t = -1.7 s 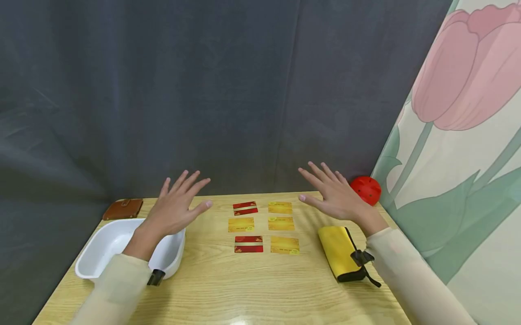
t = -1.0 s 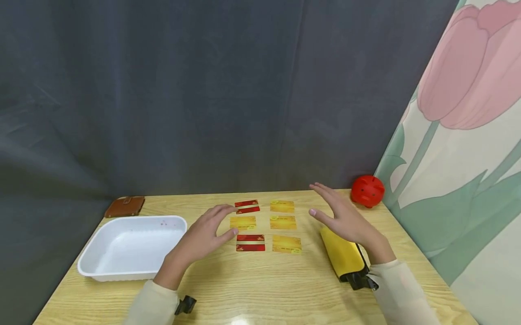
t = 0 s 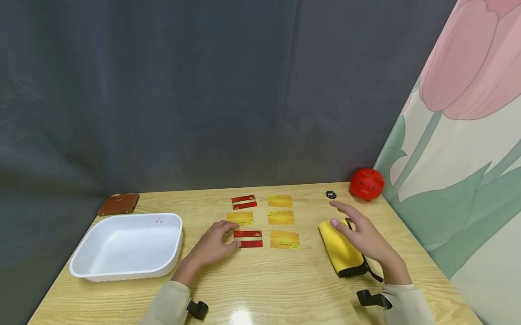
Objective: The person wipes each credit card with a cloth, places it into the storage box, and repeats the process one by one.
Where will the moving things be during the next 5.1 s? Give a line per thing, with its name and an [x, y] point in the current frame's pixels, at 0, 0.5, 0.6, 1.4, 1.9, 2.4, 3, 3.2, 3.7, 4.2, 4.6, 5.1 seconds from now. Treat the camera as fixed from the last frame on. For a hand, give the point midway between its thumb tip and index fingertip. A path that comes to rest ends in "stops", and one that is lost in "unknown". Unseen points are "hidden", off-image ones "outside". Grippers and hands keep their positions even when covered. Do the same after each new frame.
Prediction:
red credit card: [248, 239] [248, 239] [248, 239] [249, 239] [244, 233] [244, 232] [244, 232] [243, 231] [246, 224] [246, 212] [250, 207] [247, 206]
folded yellow cloth: [342, 248] [342, 248] [342, 248] [342, 248] [340, 246] [338, 245] [340, 245] [340, 243] [326, 224] [307, 213] [290, 214] [275, 219]
left hand: [246, 234] [247, 237] [247, 238] [247, 237] [242, 231] [241, 230] [241, 230] [240, 229] [242, 223] [241, 213] [245, 211] [247, 209]
right hand: [337, 212] [338, 220] [338, 221] [340, 229] [336, 242] [334, 241] [338, 238] [338, 233] [326, 213] [307, 202] [290, 205] [274, 212]

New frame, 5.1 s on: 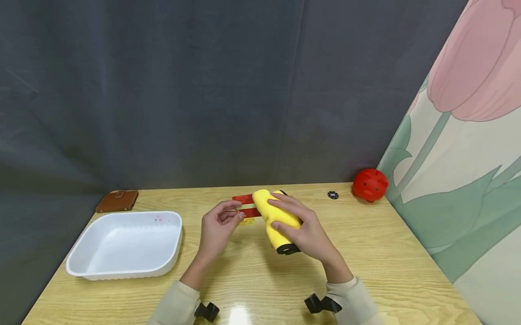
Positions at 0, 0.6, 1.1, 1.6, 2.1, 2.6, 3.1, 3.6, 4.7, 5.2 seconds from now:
red credit card: [248, 207] [247, 207] [256, 208] [259, 206] [253, 212] [252, 208] [254, 211] [251, 211] [253, 207] [211, 202]
folded yellow cloth: [278, 221] [272, 221] [295, 212] [304, 210] [303, 211] [302, 211] [304, 211] [278, 223] [293, 214] [305, 209]
left hand: [248, 209] [253, 211] [249, 209] [251, 212] [247, 210] [246, 209] [249, 210] [251, 210] [245, 207] [200, 203]
right hand: [276, 213] [270, 215] [293, 204] [303, 200] [301, 202] [302, 202] [303, 202] [276, 216] [291, 205] [304, 201]

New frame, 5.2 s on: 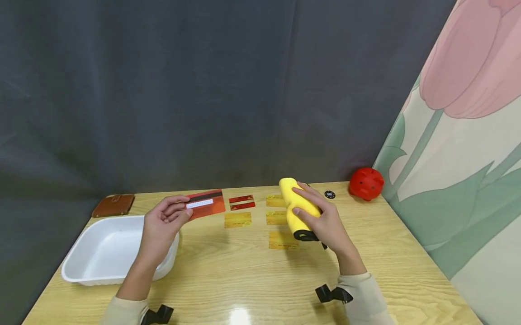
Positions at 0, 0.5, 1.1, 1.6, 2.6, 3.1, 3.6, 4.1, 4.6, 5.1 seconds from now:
red credit card: [206, 204] [160, 214] [153, 236] [151, 241] [155, 250] stops
folded yellow cloth: [300, 209] [304, 209] [308, 209] [305, 210] [307, 210] [313, 208] stops
left hand: [196, 205] [153, 216] [147, 232] [149, 238] [138, 236] [170, 208] [255, 221] [279, 235] [282, 237] [282, 241]
right hand: [299, 201] [303, 199] [306, 200] [304, 201] [305, 201] [312, 198] stops

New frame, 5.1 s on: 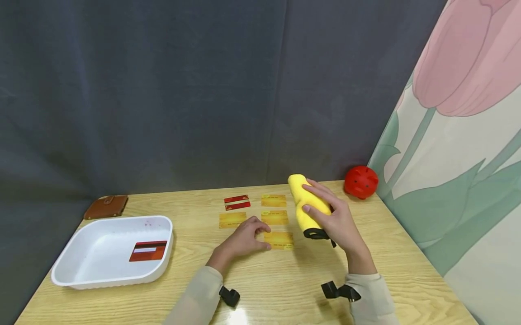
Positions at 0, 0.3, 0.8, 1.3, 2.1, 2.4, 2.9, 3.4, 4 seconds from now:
yellow credit card: [278, 240] [279, 241] [280, 241] [279, 238] [250, 219] [243, 216] [247, 214] [244, 207] [246, 217]
folded yellow cloth: [309, 207] [309, 207] [310, 207] [310, 207] [276, 221] [268, 227] [274, 221] [302, 209] [304, 208]
left hand: [277, 241] [278, 242] [278, 240] [277, 236] [248, 221] [248, 218] [247, 216] [238, 212] [241, 217]
right hand: [310, 196] [310, 197] [309, 197] [310, 197] [274, 214] [264, 220] [272, 215] [299, 201] [302, 199]

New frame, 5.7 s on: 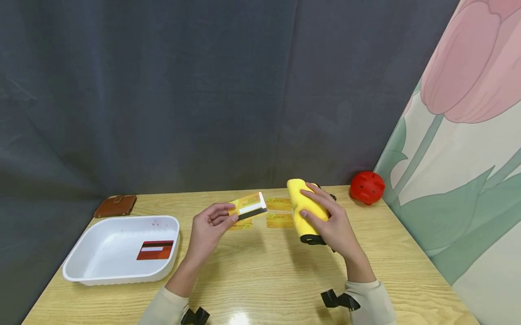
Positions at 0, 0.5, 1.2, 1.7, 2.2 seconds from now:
yellow credit card: [248, 207] [249, 208] [244, 217] [244, 216] [251, 209]
folded yellow cloth: [309, 212] [307, 212] [271, 230] [270, 229] [313, 210]
right hand: [307, 202] [305, 203] [267, 223] [267, 222] [311, 200]

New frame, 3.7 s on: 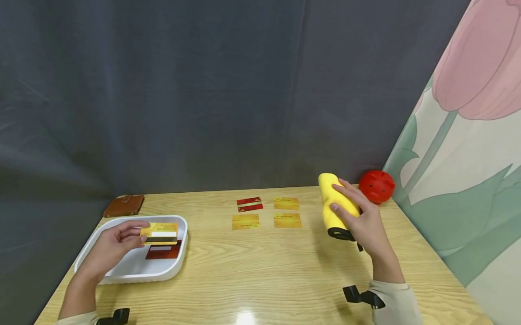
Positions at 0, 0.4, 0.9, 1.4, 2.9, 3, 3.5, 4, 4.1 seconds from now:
yellow credit card: [160, 234] [162, 243] [165, 245] [166, 246] [167, 242] [167, 243] [166, 251] stops
left hand: [153, 231] [159, 238] [164, 240] [167, 238] [165, 236] [165, 236] [161, 238] [190, 223] [213, 219]

